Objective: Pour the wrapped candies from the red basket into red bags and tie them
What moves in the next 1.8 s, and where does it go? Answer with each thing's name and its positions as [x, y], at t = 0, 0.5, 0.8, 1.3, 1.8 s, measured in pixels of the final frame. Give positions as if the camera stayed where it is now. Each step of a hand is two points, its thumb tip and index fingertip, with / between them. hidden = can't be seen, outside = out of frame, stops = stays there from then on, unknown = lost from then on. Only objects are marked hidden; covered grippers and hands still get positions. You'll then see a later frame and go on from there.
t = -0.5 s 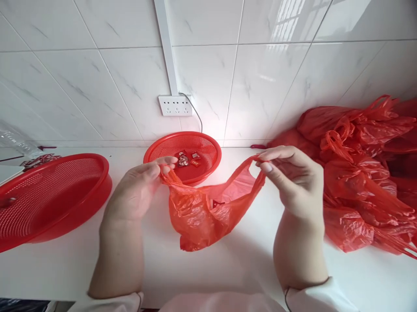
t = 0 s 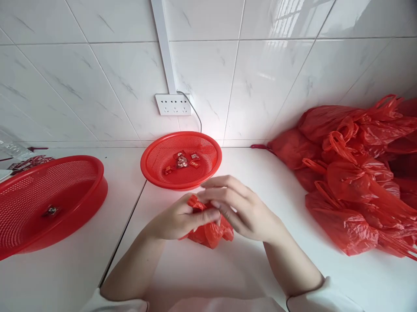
red plastic bag: [210, 225] [194, 217] [198, 215] [207, 206] [215, 206]
left hand: [222, 214]/[221, 224] [205, 184]/[210, 185] [190, 192]/[206, 192] [196, 184]/[193, 185] [177, 206]/[169, 214]
right hand: [218, 208]/[200, 201] [218, 214]/[205, 219] [215, 177]/[205, 169] [222, 176]/[216, 174] [259, 186]/[256, 186]

